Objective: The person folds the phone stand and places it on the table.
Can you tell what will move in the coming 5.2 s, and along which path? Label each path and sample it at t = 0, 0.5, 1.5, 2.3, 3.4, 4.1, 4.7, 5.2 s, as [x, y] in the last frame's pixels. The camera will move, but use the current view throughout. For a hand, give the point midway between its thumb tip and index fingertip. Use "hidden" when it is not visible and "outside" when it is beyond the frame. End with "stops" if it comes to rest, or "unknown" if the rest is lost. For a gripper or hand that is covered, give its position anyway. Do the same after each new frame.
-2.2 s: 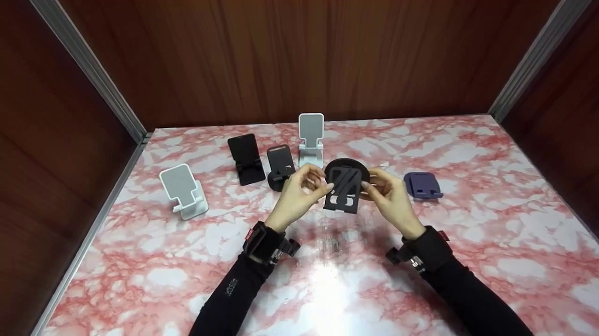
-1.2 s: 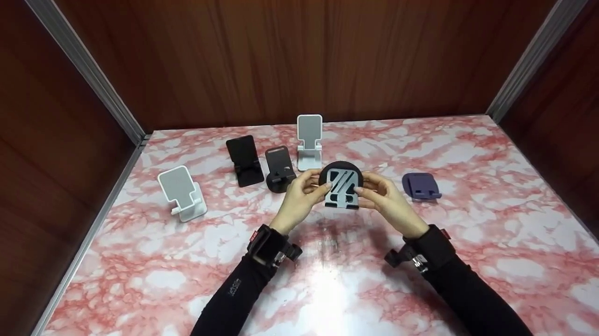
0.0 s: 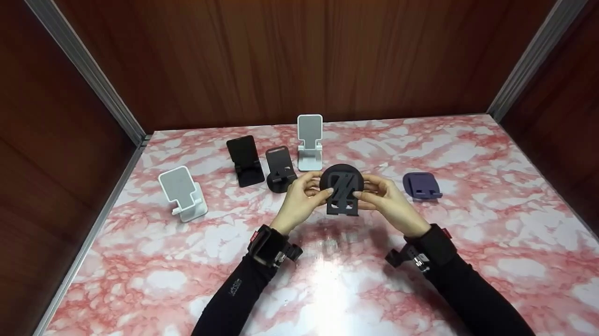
black round-base phone stand with diagonal slots: [342, 189] [341, 189] [342, 190] [343, 190] [376, 195] [423, 222] [433, 220] [434, 221]
left hand: [336, 180] [336, 181] [335, 183] [336, 182] [313, 184] [288, 184] unknown
right hand: [356, 183] [355, 184] [355, 186] [357, 185] [391, 188] [436, 215] [449, 211] [451, 209]

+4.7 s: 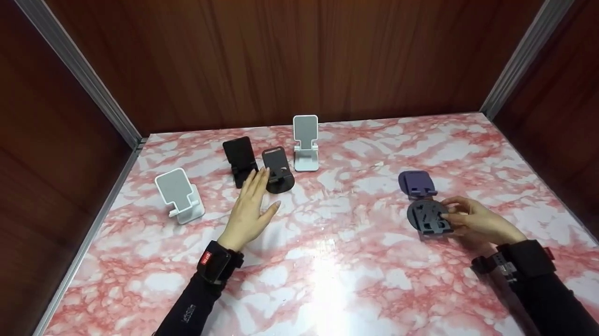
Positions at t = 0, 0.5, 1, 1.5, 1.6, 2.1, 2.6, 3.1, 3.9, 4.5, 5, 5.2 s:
dark gray round-base phone stand with solid plate: [278, 170] [278, 170] [278, 170] [278, 170] [278, 170] [278, 170] [278, 170] [278, 170] [277, 168] [277, 169] [283, 166] [290, 166]
right hand: [444, 208] [446, 207] [447, 209] [426, 180] [417, 175] [374, 177] [364, 183] [362, 185] [359, 189] [358, 189] unknown

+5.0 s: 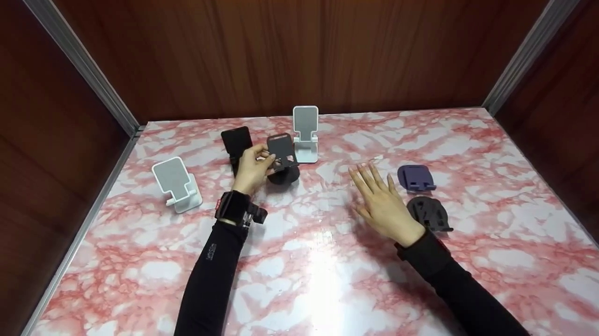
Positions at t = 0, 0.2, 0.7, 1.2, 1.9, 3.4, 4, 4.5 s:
dark gray round-base phone stand with solid plate: [282, 157] [289, 158] [304, 167] [318, 178] [328, 185] stops
left hand: [280, 152] [286, 152] [300, 160] [314, 171] [325, 178] [325, 184] stops

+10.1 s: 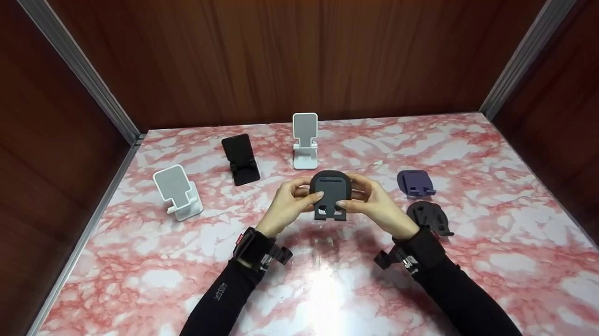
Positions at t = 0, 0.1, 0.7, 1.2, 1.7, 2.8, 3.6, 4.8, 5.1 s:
dark gray round-base phone stand with solid plate: [330, 194] [330, 194] [329, 195] [328, 196] [329, 196] [362, 176] [373, 179] [373, 184] [372, 184]
left hand: [327, 186] [327, 186] [327, 188] [327, 190] [328, 189] [310, 181] unknown
right hand: [342, 186] [342, 187] [341, 188] [340, 189] [341, 188] [378, 158] [382, 161] [389, 174] [387, 169]

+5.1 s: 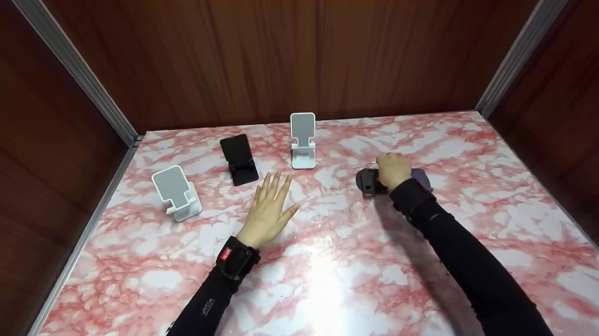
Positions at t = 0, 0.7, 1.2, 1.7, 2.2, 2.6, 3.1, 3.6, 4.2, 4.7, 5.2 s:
white phone stand with gray pad: [176, 193] [176, 193] [176, 193] [176, 193] [176, 193] [176, 193] [176, 193] [176, 193] [179, 191] [179, 191] [187, 188]
right hand: [385, 167] [366, 156] [359, 165] [357, 184] [356, 192] [357, 196] unknown

